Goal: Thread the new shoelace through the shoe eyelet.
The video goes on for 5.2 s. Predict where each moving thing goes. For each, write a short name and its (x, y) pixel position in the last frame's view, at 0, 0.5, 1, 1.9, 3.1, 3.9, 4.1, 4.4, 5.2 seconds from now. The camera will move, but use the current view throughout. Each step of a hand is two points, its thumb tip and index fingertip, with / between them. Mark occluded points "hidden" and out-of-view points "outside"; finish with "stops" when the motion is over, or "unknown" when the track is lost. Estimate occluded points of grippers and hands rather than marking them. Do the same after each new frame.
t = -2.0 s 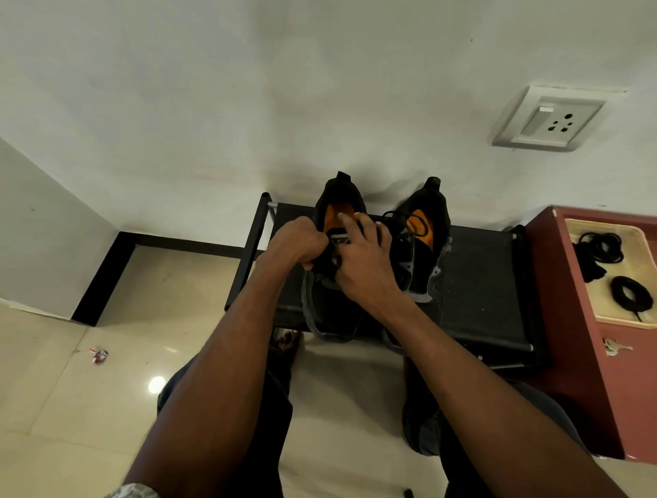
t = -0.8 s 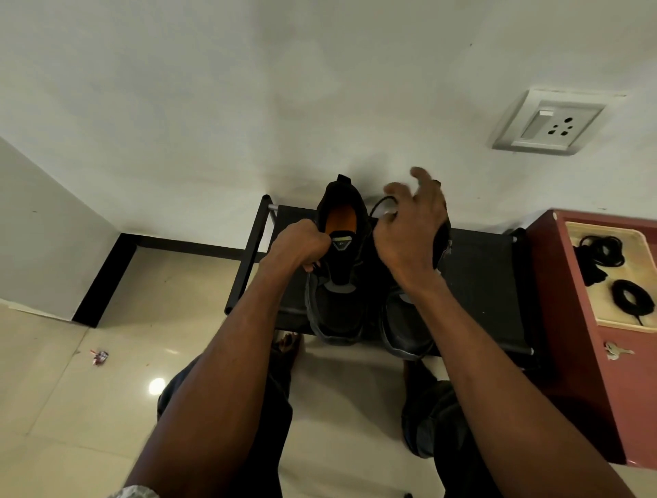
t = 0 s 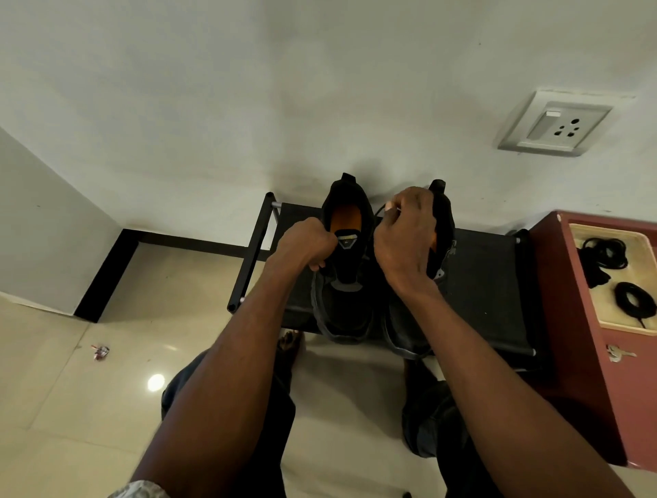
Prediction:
old black shoelace: (382, 212) (342, 253) (341, 339) (359, 252) (276, 188) (350, 257) (325, 201) (282, 181) (346, 258)
left hand: (322, 242)/(323, 258) (322, 237)/(324, 255) (323, 239)/(320, 254) (358, 260)/(365, 229) (249, 175)/(252, 172) (355, 260)/(354, 258) (317, 190)/(316, 190) (256, 167)/(258, 167) (353, 258)/(351, 259)
right hand: (396, 209)/(391, 207) (339, 264)/(332, 258) (337, 314)/(329, 322) (372, 241)/(373, 232) (369, 240)/(388, 228) (366, 241)/(375, 242) (372, 241)/(387, 232) (371, 241)/(389, 232) (367, 241)/(379, 238)

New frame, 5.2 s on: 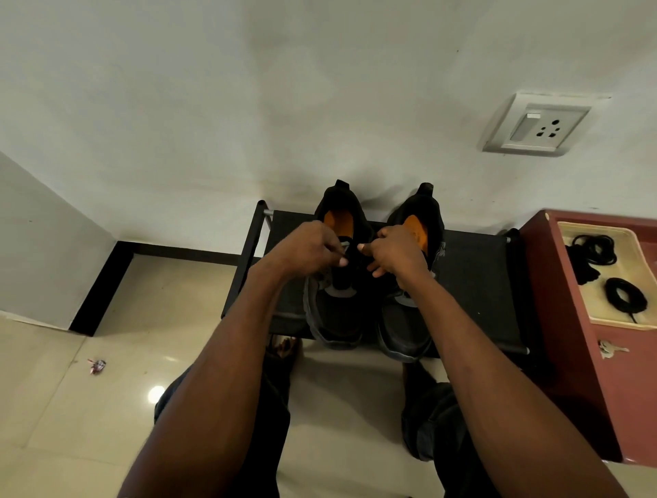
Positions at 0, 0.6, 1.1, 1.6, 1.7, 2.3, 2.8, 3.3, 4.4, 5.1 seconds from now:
old black shoelace: (339, 263) (311, 192) (376, 254) (392, 286) (391, 293) (433, 389) (417, 282) (404, 317) (407, 319) (444, 310)
left hand: (345, 263)/(343, 264) (305, 189)/(308, 195) (363, 251)/(367, 261) (391, 247)/(418, 258) (397, 253)/(423, 259) (436, 288)/(431, 297) (395, 259)/(409, 290) (383, 227)/(409, 253) (391, 222)/(449, 303) (425, 260)/(480, 360)
right hand: (359, 246)/(372, 242) (354, 243)/(369, 250) (413, 247)/(406, 237) (353, 339)/(357, 291) (341, 335)/(353, 302) (414, 291)/(418, 314) (405, 297)/(394, 289) (393, 342)/(386, 368) (408, 360)/(404, 388) (506, 203)/(487, 236)

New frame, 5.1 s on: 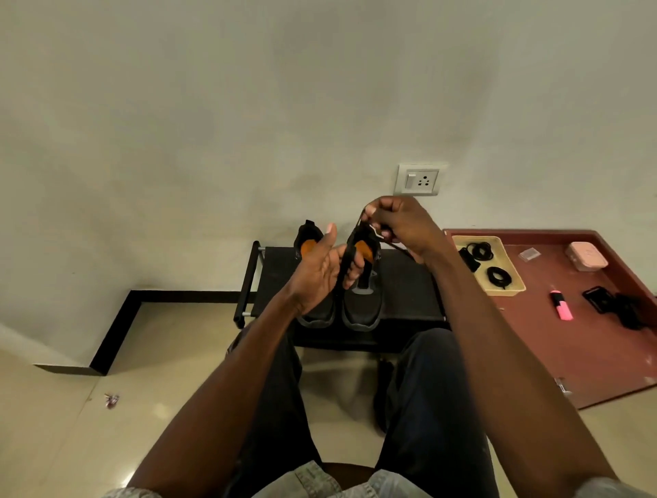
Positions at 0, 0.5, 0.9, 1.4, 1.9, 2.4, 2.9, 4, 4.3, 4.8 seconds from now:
old black shoelace: (349, 249) (341, 255) (326, 255) (340, 259) (356, 267) (414, 260) (482, 268) (474, 276) stops
new black shoelace: (499, 277) (499, 277) (499, 277) (499, 277) (499, 277) (499, 277) (499, 277) (494, 273) (493, 252) (369, 305)
left hand: (333, 225)/(363, 265) (326, 232)/(358, 265) (310, 222)/(345, 242) (343, 244)/(342, 265) (365, 241)/(366, 264) (414, 252)/(418, 264) (457, 243)/(447, 265) (473, 268)/(468, 267) (456, 261)/(460, 258) (367, 302)/(365, 300)
right hand: (368, 208)/(363, 221) (358, 209)/(355, 220) (334, 281)/(335, 295) (353, 270)/(343, 267) (369, 268)/(369, 276) (417, 259)/(410, 265) (498, 274)/(497, 271) (502, 279)/(494, 279) (497, 263)/(492, 258) (372, 306)/(372, 303)

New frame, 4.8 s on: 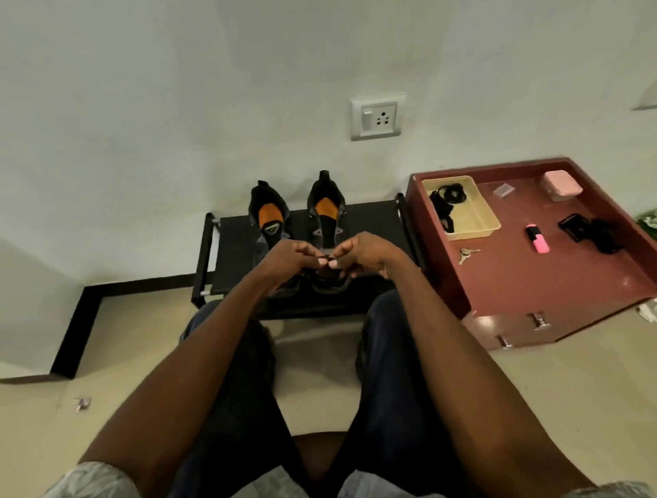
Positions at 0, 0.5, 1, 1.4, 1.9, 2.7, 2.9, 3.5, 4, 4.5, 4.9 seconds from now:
new black shoelace: (327, 267) (321, 314) (325, 306) (338, 309) (312, 329) (310, 332) (306, 274) (301, 270) (342, 261) (328, 313) (320, 322)
left hand: (325, 264)/(323, 262) (301, 283)/(306, 288) (316, 274)/(318, 278) (294, 260)/(296, 263) (303, 282)/(303, 281) (311, 289)/(310, 286) (287, 273)/(290, 270) (293, 266)/(295, 263) (303, 267)/(305, 265) (307, 264)/(310, 262) (319, 261)/(321, 260)
right hand: (332, 268)/(332, 265) (321, 282)/(322, 285) (328, 277)/(326, 279) (335, 275)/(337, 277) (309, 286)/(309, 289) (320, 286)/(317, 294) (387, 257)/(387, 261) (393, 251)/(388, 251) (380, 250)/(370, 247) (352, 255)/(342, 256) (319, 269)/(318, 262)

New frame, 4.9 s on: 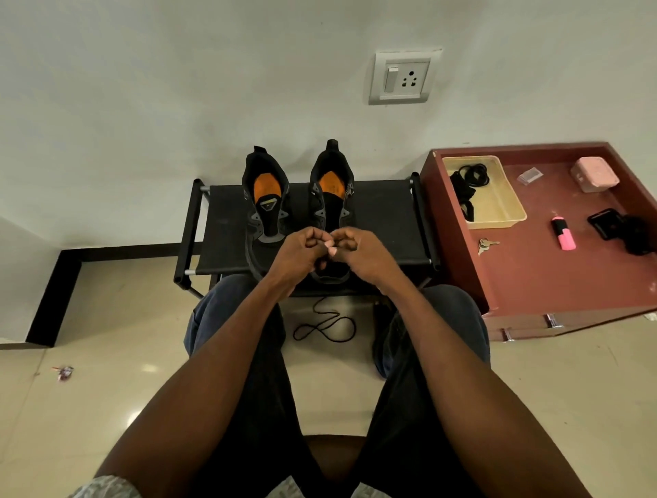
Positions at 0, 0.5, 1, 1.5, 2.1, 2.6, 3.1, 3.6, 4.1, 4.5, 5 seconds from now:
new black shoelace: (325, 313) (328, 309) (328, 306) (329, 305) (329, 304) (325, 303) (328, 307) (334, 301) (330, 301) (326, 291) (332, 295)
left hand: (329, 245)/(331, 244) (331, 239)/(332, 241) (329, 222)/(334, 221) (332, 236)/(333, 222) (333, 233)/(340, 230) (323, 220)/(329, 220) (299, 365)/(292, 377) (335, 244)/(323, 245) (306, 343)/(307, 343) (335, 247)/(323, 259) (334, 251)/(334, 255)
right hand: (329, 254)/(327, 245) (333, 246)/(336, 239) (363, 230)/(353, 229) (355, 231)/(345, 233) (345, 227)/(344, 224) (340, 218)/(348, 222) (340, 219)/(350, 223) stops

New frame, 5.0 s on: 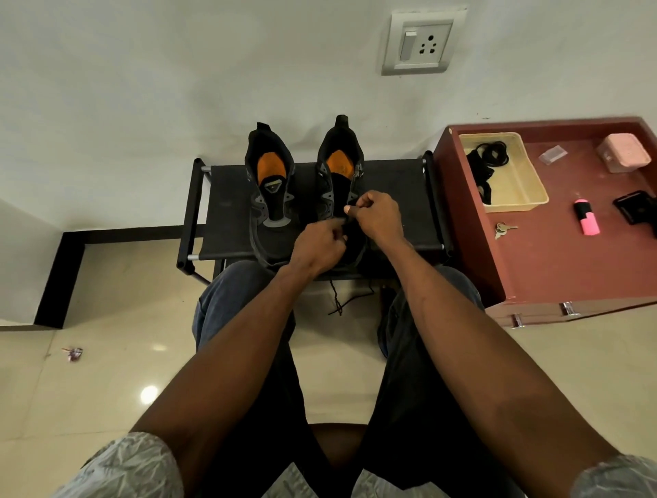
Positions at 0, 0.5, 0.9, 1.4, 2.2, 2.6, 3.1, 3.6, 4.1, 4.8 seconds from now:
new black shoelace: (341, 281) (334, 284) (336, 267) (335, 256) (344, 220) (339, 237) (339, 233) (337, 228) (333, 220) (329, 221)
left hand: (343, 236)/(343, 241) (340, 268)/(335, 274) (341, 245)/(335, 255) (333, 232)/(332, 240) (318, 219)/(320, 227) (325, 217)/(330, 221) (320, 218)/(326, 219) (323, 216)/(325, 210) (317, 208)/(320, 201) (318, 216)/(319, 205)
right hand: (346, 206)/(357, 210) (342, 214)/(357, 215) (356, 215)/(364, 220) (335, 246)/(325, 235) (373, 205)/(363, 210) (330, 232)/(321, 214) (350, 220)/(347, 194) (346, 218)/(342, 209) (347, 213)/(339, 217) (334, 215)/(331, 214)

